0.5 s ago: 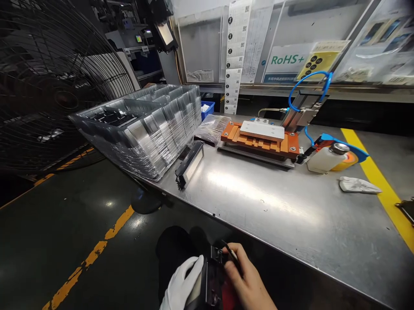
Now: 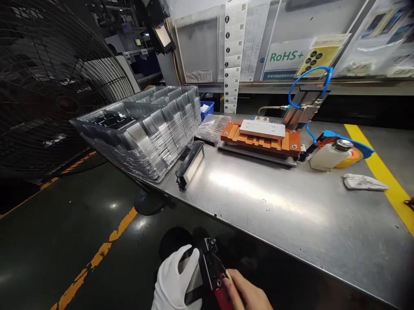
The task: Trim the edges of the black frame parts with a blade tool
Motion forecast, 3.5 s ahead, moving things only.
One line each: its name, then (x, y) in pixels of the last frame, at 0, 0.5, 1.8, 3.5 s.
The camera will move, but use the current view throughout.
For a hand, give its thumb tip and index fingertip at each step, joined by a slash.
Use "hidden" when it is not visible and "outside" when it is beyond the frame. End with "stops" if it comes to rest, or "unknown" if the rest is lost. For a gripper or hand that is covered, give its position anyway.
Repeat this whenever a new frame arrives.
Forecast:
black rectangular frame part: (202, 271) (202, 271) (180, 269) (178, 273)
slim blade tool: hidden hidden (227, 301) (221, 289)
left hand: (190, 282)/(196, 248) (193, 279)/(196, 248) (178, 267)/(200, 243) (174, 278)/(199, 245)

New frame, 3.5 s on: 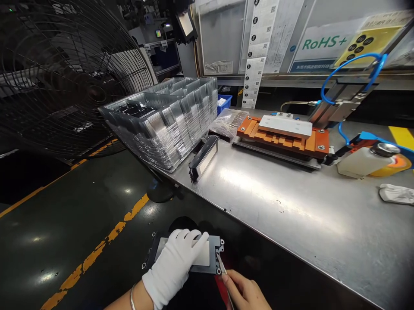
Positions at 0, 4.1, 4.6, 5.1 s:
black rectangular frame part: (184, 256) hidden (197, 259) (194, 261)
slim blade tool: (224, 277) (234, 259) (231, 260) (231, 262)
right hand: (220, 271)/(216, 287) (236, 262)/(226, 272) (219, 271)/(228, 267) (219, 267)/(230, 271)

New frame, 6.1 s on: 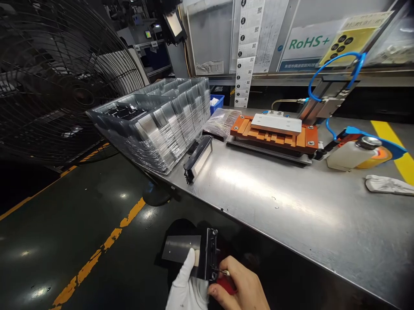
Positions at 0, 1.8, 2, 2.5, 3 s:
black rectangular frame part: (190, 252) (160, 261) (168, 251) (171, 250) (178, 244)
slim blade tool: (226, 273) hidden (252, 264) (258, 265) (259, 262)
left hand: (187, 248)/(199, 243) (195, 270)/(193, 257) (200, 270)/(194, 253) (200, 255)/(200, 250) (203, 250)/(206, 241)

